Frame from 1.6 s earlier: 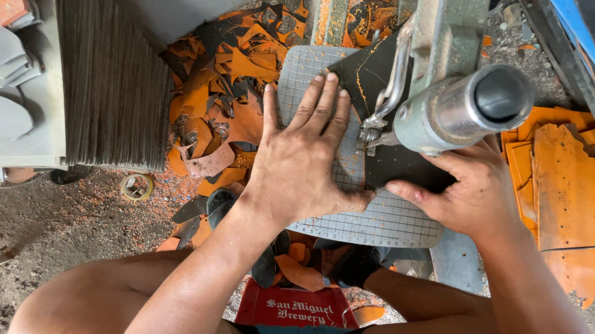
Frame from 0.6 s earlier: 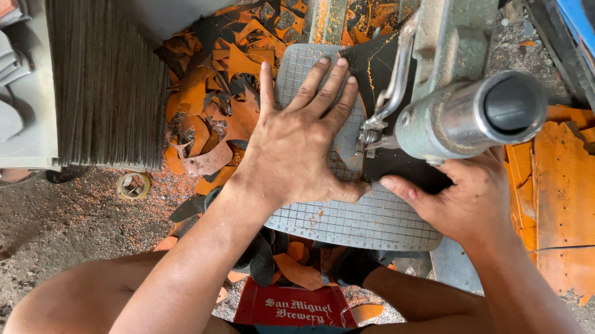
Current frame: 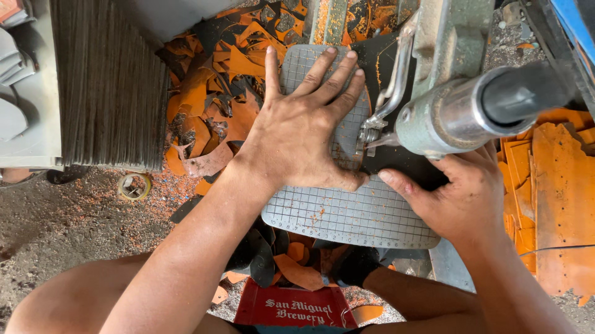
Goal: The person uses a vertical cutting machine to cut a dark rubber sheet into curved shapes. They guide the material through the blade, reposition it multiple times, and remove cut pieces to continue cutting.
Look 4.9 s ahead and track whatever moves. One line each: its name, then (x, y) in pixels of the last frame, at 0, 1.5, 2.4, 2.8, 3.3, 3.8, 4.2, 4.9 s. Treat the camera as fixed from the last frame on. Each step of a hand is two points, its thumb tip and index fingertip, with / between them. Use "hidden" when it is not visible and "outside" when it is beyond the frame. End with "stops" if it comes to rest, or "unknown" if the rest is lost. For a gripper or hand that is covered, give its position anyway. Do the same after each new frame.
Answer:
dark curved rubber piece: (409, 153) (447, 188) (428, 176) (441, 160) (384, 248) (372, 256) (361, 250) (344, 238)
thin jagged rubber offcut: hidden (380, 60) (357, 45) (323, 21) hidden hidden hidden hidden
left hand: (356, 184)/(356, 74) (354, 175)/(358, 115) (345, 156)/(346, 97) (315, 72)/(356, 32) (396, 306)/(344, 214) (355, 250)/(310, 177) (346, 238)/(302, 166) (323, 208)/(296, 142)
right hand: (383, 175)/(406, 137) (417, 203)/(432, 182) (411, 168)/(420, 139) (416, 149)/(427, 111) (389, 272)/(406, 225) (395, 279)/(391, 236) (387, 265)/(381, 223) (339, 300)/(359, 237)

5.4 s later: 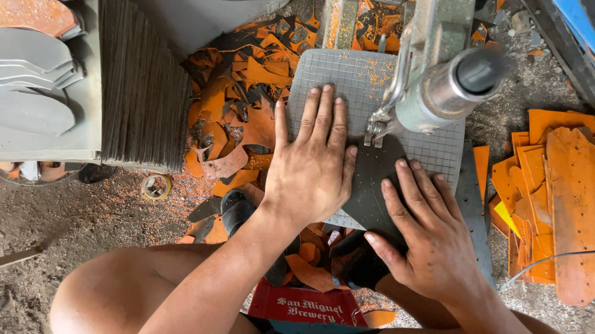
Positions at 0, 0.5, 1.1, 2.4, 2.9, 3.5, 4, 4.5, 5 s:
dark curved rubber piece: (370, 181) (365, 175) (363, 167) (359, 151) (360, 139) (365, 142) (362, 154) (361, 145) (362, 142)
left hand: (351, 151)/(336, 99) (351, 139)/(340, 89) (352, 127)/(344, 79) (347, 98)/(346, 57) (353, 86)/(354, 47) (365, 67)/(370, 26) (387, 244)/(345, 186) (376, 226)/(344, 179) (368, 220)/(340, 169)
right hand: (369, 236)/(387, 182) (362, 227)/(380, 176) (362, 217)/(381, 165) (354, 195)/(377, 143) (352, 187)/(381, 136) (339, 184)/(386, 134) (392, 226)/(388, 183) (390, 219)/(389, 174) (381, 215)/(386, 168)

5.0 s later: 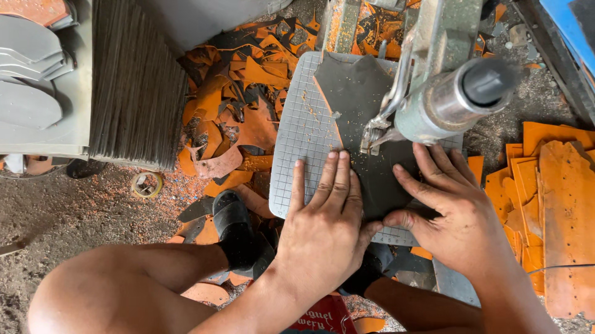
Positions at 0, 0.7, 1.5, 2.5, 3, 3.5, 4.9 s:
dark curved rubber piece: (372, 144) (379, 134) (385, 137) (394, 146) (397, 152) (408, 146) (423, 152)
left hand: (378, 227)/(349, 172) (375, 212)/(350, 155) (368, 197)/(349, 140) (355, 179)/(358, 124) (357, 171)/(366, 123) (375, 216)/(358, 168) (350, 184)/(356, 148)
right hand: (391, 222)/(397, 172) (384, 208)/(397, 155) (382, 192)/(398, 146) (370, 175)/(400, 140) (369, 169)/(404, 140) (391, 177)/(402, 112) (375, 173)/(415, 135)

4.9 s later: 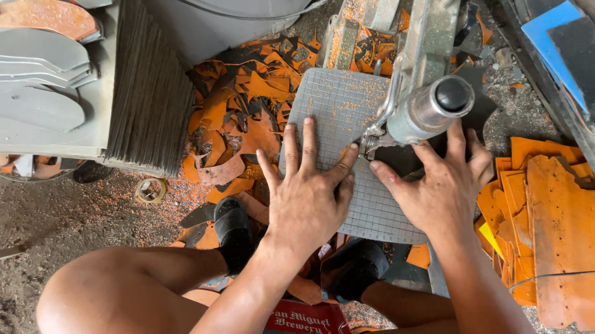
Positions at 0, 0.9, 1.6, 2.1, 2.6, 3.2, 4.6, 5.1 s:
dark curved rubber piece: (414, 153) (413, 157) (419, 163) (388, 293) hidden hidden hidden hidden
long rectangular dark rubber sheet with holes: (442, 255) (442, 255) (442, 255) (442, 255) (442, 255) (517, 216) outside outside
wide pointed rubber offcut: hidden (374, 119) (356, 62) (210, 207) hidden hidden hidden hidden
left hand: (349, 180)/(355, 148) (349, 156)/(361, 117) (307, 87)/(300, 76) (241, 192)/(225, 193) (323, 219)/(318, 204) (373, 247)/(363, 249) (356, 319)/(359, 310) (337, 309)/(334, 296)
right hand: (372, 172)/(407, 139) (368, 177)/(416, 136) (398, 196)/(424, 143) (395, 324)/(391, 257) (540, 300)/(551, 281) (447, 263)/(507, 252) outside (584, 260)/(592, 284)

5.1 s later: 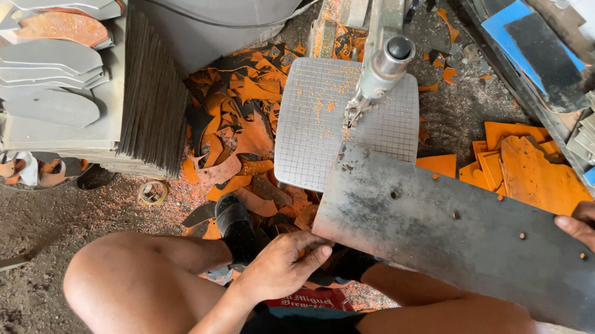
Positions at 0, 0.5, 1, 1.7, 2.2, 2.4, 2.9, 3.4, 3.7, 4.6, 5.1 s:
long rectangular dark rubber sheet with holes: (460, 237) (400, 187) (354, 203) (346, 179) (344, 182) (339, 183) (346, 184) (348, 181) (364, 183) (346, 179) (319, 180)
left hand: (330, 250)/(328, 246) (305, 254)/(299, 200) (299, 223)/(330, 184) (288, 209)/(318, 163) (285, 212)/(317, 166) (284, 213)/(315, 166) (279, 224)/(299, 163) (229, 221)/(241, 156) (260, 223)/(269, 163) (222, 189)/(247, 150) (191, 201)/(218, 153)
right hand: (542, 203)/(552, 224) (471, 178)/(484, 186) (401, 209)/(415, 168) (391, 248)/(391, 195) (400, 254)/(405, 201) (400, 251)/(404, 200) (402, 248)/(403, 197) (414, 240)/(415, 196) (406, 258)/(419, 193) (406, 237)/(412, 194) (453, 212)/(474, 173)

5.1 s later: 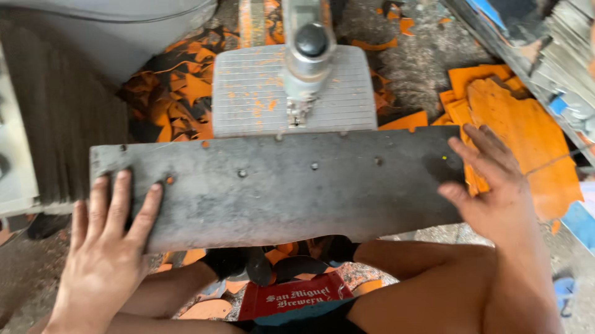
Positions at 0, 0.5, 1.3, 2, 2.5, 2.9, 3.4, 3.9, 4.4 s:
long rectangular dark rubber sheet with holes: (284, 188) (286, 190) (282, 175) (268, 151) (268, 149) (265, 144) (268, 143) (273, 146) (281, 150)
left hand: (143, 247)/(156, 186) (155, 251)/(156, 186) (169, 202)/(196, 155) (148, 123)/(207, 96) (153, 133)/(201, 98) (154, 124)/(204, 87) (167, 172)/(200, 108) (173, 174)/(195, 113) (187, 192)/(189, 128)
right hand: (436, 192)/(451, 145) (442, 179)/(467, 138) (324, 241)/(333, 192) (305, 263)/(291, 220) (316, 255)/(300, 216) (314, 255)/(298, 218) (337, 232)/(322, 210) (358, 219)/(339, 195) (335, 223)/(342, 158)

